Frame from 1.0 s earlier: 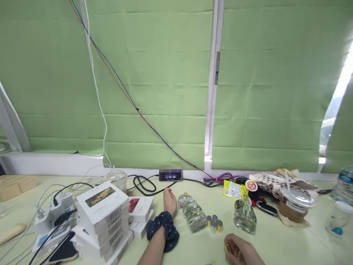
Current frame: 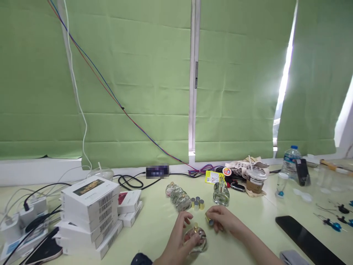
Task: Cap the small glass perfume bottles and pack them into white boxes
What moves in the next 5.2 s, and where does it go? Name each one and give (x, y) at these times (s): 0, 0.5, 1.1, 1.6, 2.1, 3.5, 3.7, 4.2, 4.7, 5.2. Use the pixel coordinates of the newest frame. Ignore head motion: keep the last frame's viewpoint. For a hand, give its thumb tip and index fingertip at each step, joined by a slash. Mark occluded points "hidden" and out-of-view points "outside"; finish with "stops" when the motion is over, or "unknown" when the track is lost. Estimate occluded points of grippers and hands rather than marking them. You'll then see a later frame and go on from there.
pinkish glass perfume bottle: (196, 239) (197, 239) (196, 240) (195, 241) (195, 242) (220, 204) stops
gold bottle cap: (210, 219) (210, 211) (198, 220) (196, 227) (197, 228) (220, 193) stops
clear glass perfume bottle: (183, 202) (183, 202) (183, 202) (183, 202) (183, 202) (183, 202) (185, 204) (191, 212) (191, 214) (190, 217)
left hand: (196, 233)/(193, 221) (201, 242)/(198, 222) (196, 242)/(197, 218) (197, 240)/(200, 227) (196, 244)/(199, 225) (184, 231)/(183, 208) (184, 231)/(184, 209) (185, 231)/(185, 206) (188, 225)/(187, 205) (186, 225)/(188, 210)
right hand: (205, 213)/(208, 220) (205, 214)/(209, 211) (199, 224)/(198, 218) (197, 229)/(196, 220) (198, 244)/(194, 220) (209, 215)/(202, 200) (204, 222)/(196, 203) (204, 219)/(198, 208) (206, 218)/(199, 212) (207, 215)/(199, 202)

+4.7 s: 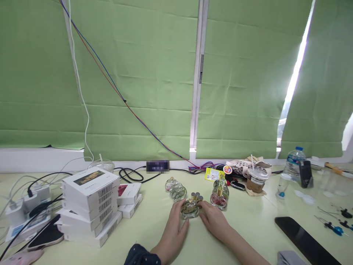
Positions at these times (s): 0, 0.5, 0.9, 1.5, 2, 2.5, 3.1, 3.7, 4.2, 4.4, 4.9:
clear glass perfume bottle: (190, 210) (188, 212) (186, 214) (185, 216) (185, 218) (187, 219) (187, 220) (190, 228) stops
gold bottle cap: (201, 199) (200, 203) (202, 203) (202, 213) (205, 207) (207, 216) (205, 220) stops
left hand: (186, 220)/(186, 201) (184, 220)/(186, 206) (181, 223)/(185, 209) (179, 222)/(183, 211) (179, 224)/(184, 211) (180, 224)/(186, 213) (183, 225)/(187, 213) (191, 230)/(191, 209) (192, 232)/(196, 218) stops
right hand: (204, 214)/(197, 208) (205, 211)/(198, 198) (206, 210)/(201, 205) (201, 207)/(206, 208) (205, 199)/(207, 209) (204, 214)/(206, 216) (210, 203)/(209, 204) (201, 207)/(200, 212) (193, 217)/(193, 211) (193, 218)/(192, 212) (201, 208)/(198, 206)

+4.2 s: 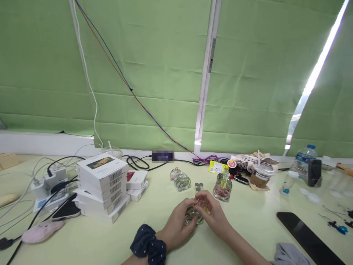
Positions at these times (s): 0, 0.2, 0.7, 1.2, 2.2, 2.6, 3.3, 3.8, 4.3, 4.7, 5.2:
clear glass perfume bottle: (192, 215) (192, 215) (194, 215) (194, 214) (193, 214) (193, 215) (192, 215) (194, 216) (210, 201) (216, 200) (217, 198)
gold bottle cap: (208, 210) (208, 210) (208, 207) (208, 205) (201, 196) (198, 197) (195, 207) (195, 205) (213, 192) (220, 191) (220, 190)
left hand: (195, 217)/(199, 205) (195, 217)/(199, 206) (195, 217)/(198, 206) (193, 216)/(196, 205) (193, 217)/(194, 197) (194, 216)/(195, 196) (195, 216)/(197, 202) (187, 212)/(190, 193) (181, 205)/(185, 194) (181, 207)/(183, 192) (183, 210)/(183, 190)
right hand: (196, 205)/(196, 199) (196, 205)/(196, 200) (204, 197)/(201, 195) (209, 209)/(206, 202) (204, 199)/(198, 188) (201, 202)/(194, 190) (198, 208)/(194, 194) (197, 218)/(195, 195) (215, 201)/(208, 188) (224, 201)/(216, 192) (222, 194)/(216, 186)

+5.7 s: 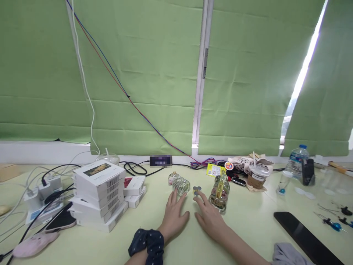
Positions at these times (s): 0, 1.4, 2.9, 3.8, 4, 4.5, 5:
clear glass perfume bottle: (181, 187) (179, 195) (179, 197) (184, 210) (190, 217) stops
gold bottle cap: (196, 194) (198, 207) (201, 210) (200, 207) (200, 207) hidden hidden
left hand: (184, 213)/(186, 194) (176, 202)/(176, 196) (179, 201)/(177, 190) (187, 209)/(185, 199) (191, 218)/(190, 199) (193, 223)/(195, 208) (194, 223)/(196, 211)
right hand: (200, 213)/(193, 201) (201, 207)/(195, 209) (196, 210)/(197, 211) (202, 200)/(201, 204) (201, 202)/(198, 201) (194, 211)/(189, 211) (194, 210)/(192, 204)

